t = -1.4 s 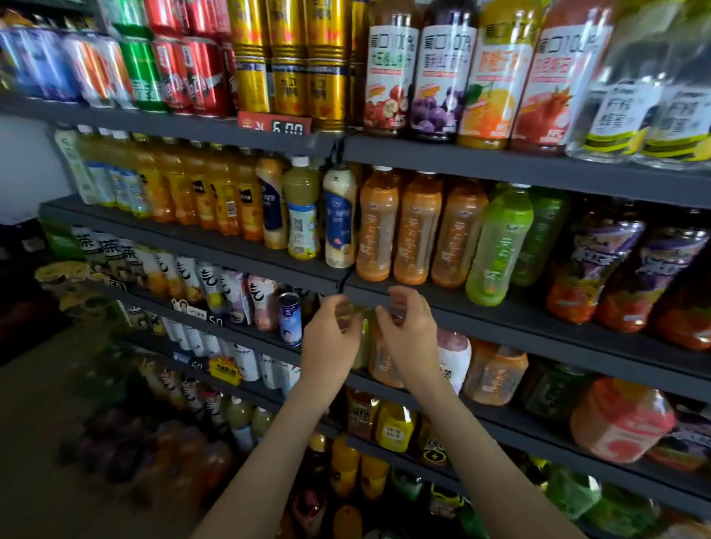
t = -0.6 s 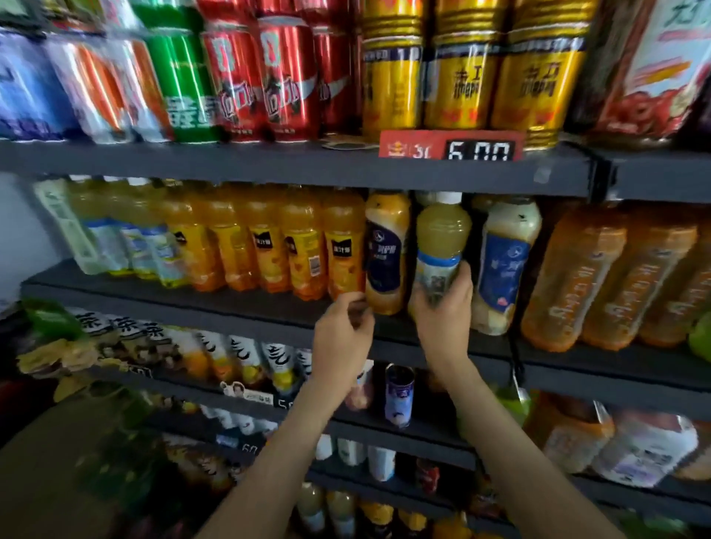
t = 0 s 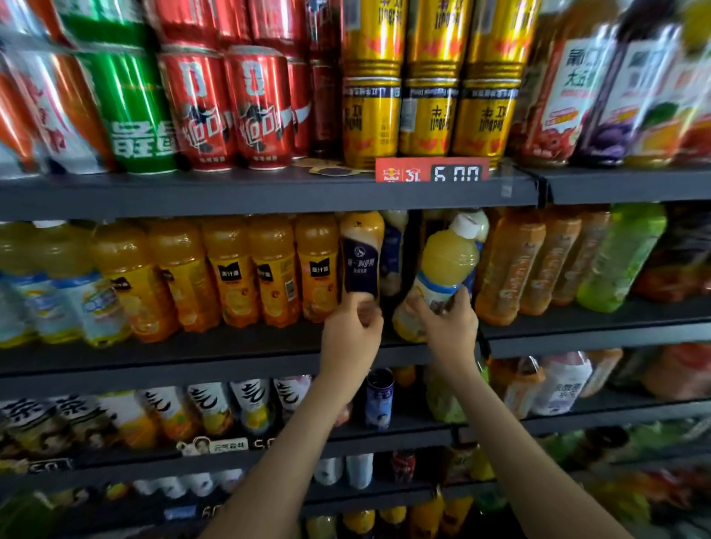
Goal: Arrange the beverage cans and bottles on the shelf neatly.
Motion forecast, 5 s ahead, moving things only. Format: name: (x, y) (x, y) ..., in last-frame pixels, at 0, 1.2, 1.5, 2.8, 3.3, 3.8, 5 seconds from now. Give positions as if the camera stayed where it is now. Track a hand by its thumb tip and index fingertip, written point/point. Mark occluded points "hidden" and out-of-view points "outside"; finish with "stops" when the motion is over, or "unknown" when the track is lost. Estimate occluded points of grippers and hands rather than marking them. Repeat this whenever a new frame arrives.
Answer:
yellow drink bottle with light blue label: (438, 278) (302, 354) (108, 393) outside outside outside outside
pale green milk tea bottle: outside outside outside outside outside outside (50, 389)
left hand: (377, 306)/(372, 294) (321, 353)/(312, 339) (148, 392)/(135, 364) outside outside outside (30, 414)/(73, 378)
right hand: (415, 292)/(434, 288) (298, 376)/(307, 338) (126, 418)/(135, 383) outside outside outside (47, 418)/(70, 380)

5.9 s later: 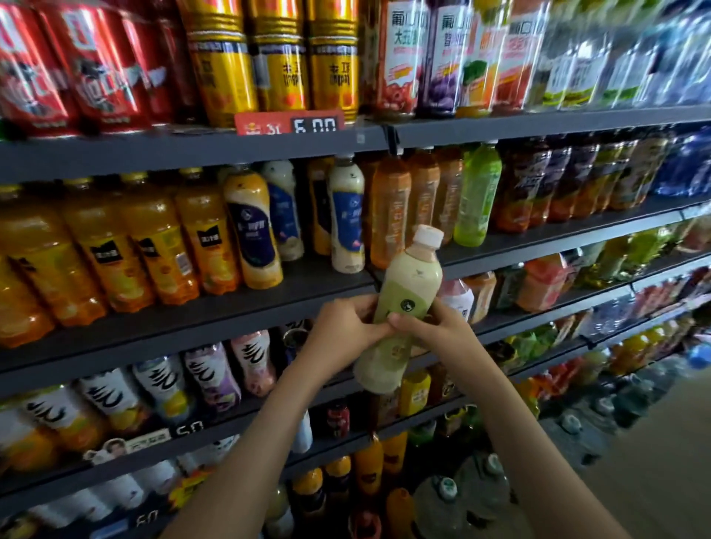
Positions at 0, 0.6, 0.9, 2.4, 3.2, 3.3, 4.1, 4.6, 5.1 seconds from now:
pale green milk tea bottle: (400, 311) (420, 243) (405, 237) (342, 239) (266, 230) (265, 230) stops
orange milk tea bottle with navy label: (253, 228) (253, 228) (253, 228) (308, 215) (306, 208) (306, 217) (307, 214) (291, 228) (266, 234)
cream milk tea bottle with blue label: (347, 217) (347, 217) (347, 217) (347, 217) (347, 217) (347, 217) (347, 216) (370, 220) (316, 221)
left hand: (407, 321)/(402, 296) (364, 231)/(361, 230) (348, 222)/(339, 222) (301, 240)/(271, 231) (282, 262)/(251, 248) (283, 263)/(250, 249) (323, 233)/(291, 227) (315, 246)/(290, 250) (288, 255)/(266, 254)
right hand: (388, 317)/(392, 299) (413, 243)/(414, 239) (400, 237)/(400, 233) (331, 245)/(338, 233) (295, 249)/(302, 224) (309, 245)/(318, 222) (335, 233)/(358, 221) (353, 240)/(375, 223) (303, 240)/(326, 223)

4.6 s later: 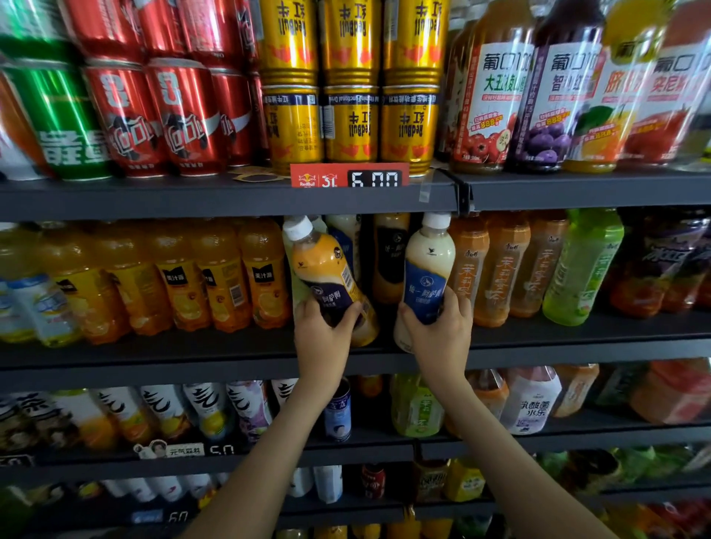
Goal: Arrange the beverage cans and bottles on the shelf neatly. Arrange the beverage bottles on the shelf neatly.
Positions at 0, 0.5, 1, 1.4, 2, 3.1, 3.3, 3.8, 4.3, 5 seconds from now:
orange milk tea bottle with navy label: (331, 283) (299, 291) (345, 299) (407, 282) (397, 264) (394, 271) stops
cream milk tea bottle with blue label: (427, 283) (365, 275) (348, 270) stops
slim blue drink can: (338, 410) (338, 410) (338, 410) (338, 410) (338, 410) (329, 433) (311, 414) (106, 352) outside outside
left hand: (357, 305)/(331, 303) (322, 313)/(302, 306) (367, 320)/(342, 301) (405, 299)/(384, 288) (354, 330)/(345, 308) (302, 451)/(311, 425) (300, 430)/(289, 396) (120, 401)/(100, 365) outside outside
right hand: (402, 304)/(433, 287) (347, 294)/(378, 277) (372, 283)/(382, 268) (404, 300)/(423, 287) (399, 307)/(417, 283) (316, 458)/(327, 414) (316, 430)/(315, 384) (37, 410)/(83, 358) outside outside

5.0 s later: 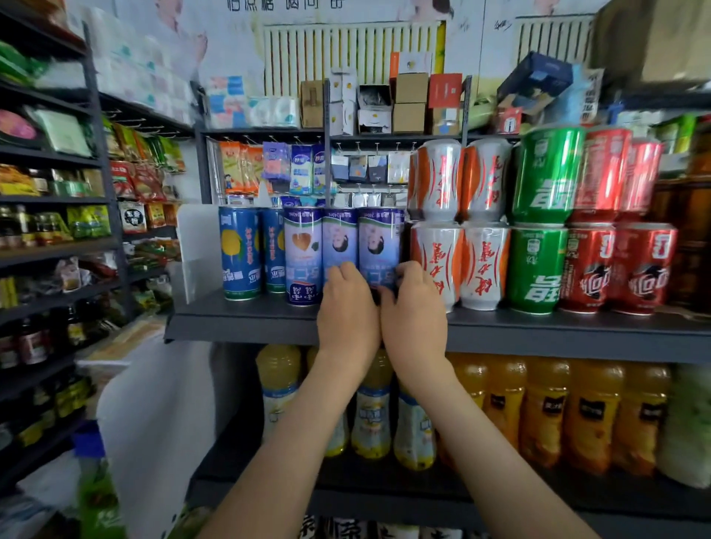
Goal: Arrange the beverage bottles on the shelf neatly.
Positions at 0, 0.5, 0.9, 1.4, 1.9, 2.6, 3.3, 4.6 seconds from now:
left hand: (370, 281)/(354, 272) (377, 313)/(379, 287) (543, 500)/(540, 479) outside outside outside outside outside
right hand: (385, 286)/(394, 272) (394, 316)/(391, 300) (555, 489)/(554, 474) outside outside outside outside outside

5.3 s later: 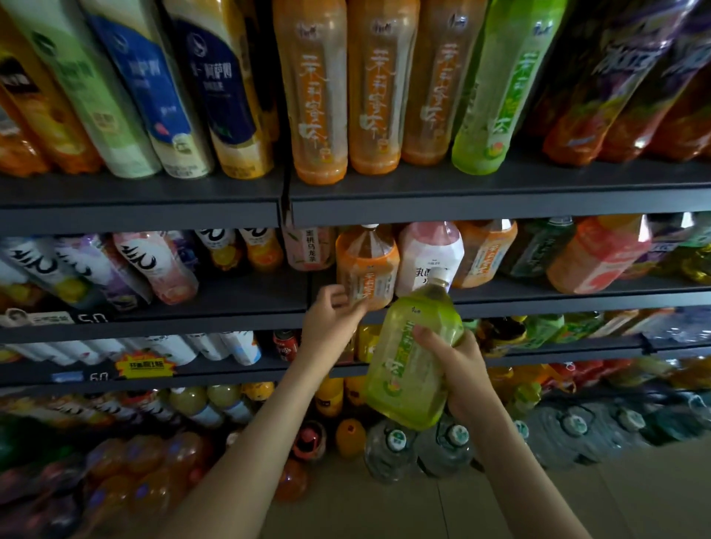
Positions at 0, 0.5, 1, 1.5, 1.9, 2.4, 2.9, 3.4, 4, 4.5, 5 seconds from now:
large green tea bottle: (413, 353) (424, 326) (423, 318) (345, 284) (340, 265) (345, 263) (347, 263) (351, 259) stops
large orange tea bottle: (368, 267) (369, 260) (337, 285) (254, 296) (249, 291) (264, 289) (261, 292) (374, 316) (503, 306) (531, 319) (525, 299)
left hand: (373, 296)/(353, 288) (412, 265)/(336, 249) (375, 284)/(305, 261) (278, 295)/(214, 280) (272, 286)/(210, 272) (288, 291)/(227, 270) (287, 293)/(224, 270) (416, 322)/(344, 287) (553, 312)/(482, 278) (506, 283)/(459, 265) (468, 247)/(400, 233)
right hand: (411, 326)/(429, 323) (416, 310)/(449, 300) (414, 307)/(450, 292) (324, 280)/(367, 250) (331, 269)/(372, 230) (319, 268)/(370, 241) (324, 274)/(377, 241) (453, 291)/(484, 269) (541, 314)/(517, 288) (549, 309)/(542, 299) (537, 288)/(550, 276)

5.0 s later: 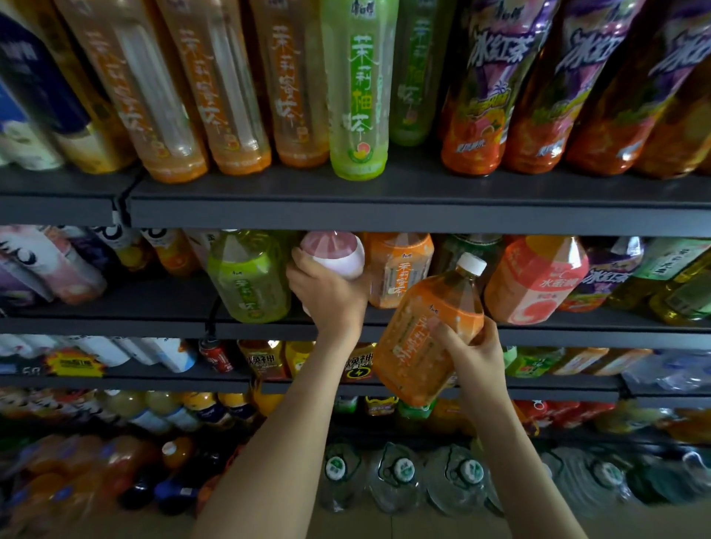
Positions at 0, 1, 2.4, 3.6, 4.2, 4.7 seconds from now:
large orange tea bottle: (430, 331) (356, 309) (319, 278) stops
large pink bottle with white label: (331, 270) (263, 335) (396, 353) (672, 362) (684, 388) (676, 386)
left hand: (373, 267)/(295, 247) (295, 337)/(219, 313) (435, 363)/(370, 319) (631, 298)/(607, 262) (642, 301)/(608, 257) (631, 289)/(595, 249)
right hand: (431, 320)/(456, 306) (331, 311)/(378, 277) (397, 327)/(417, 319) (683, 312)/(706, 323) (709, 336)/outside (705, 333)/outside

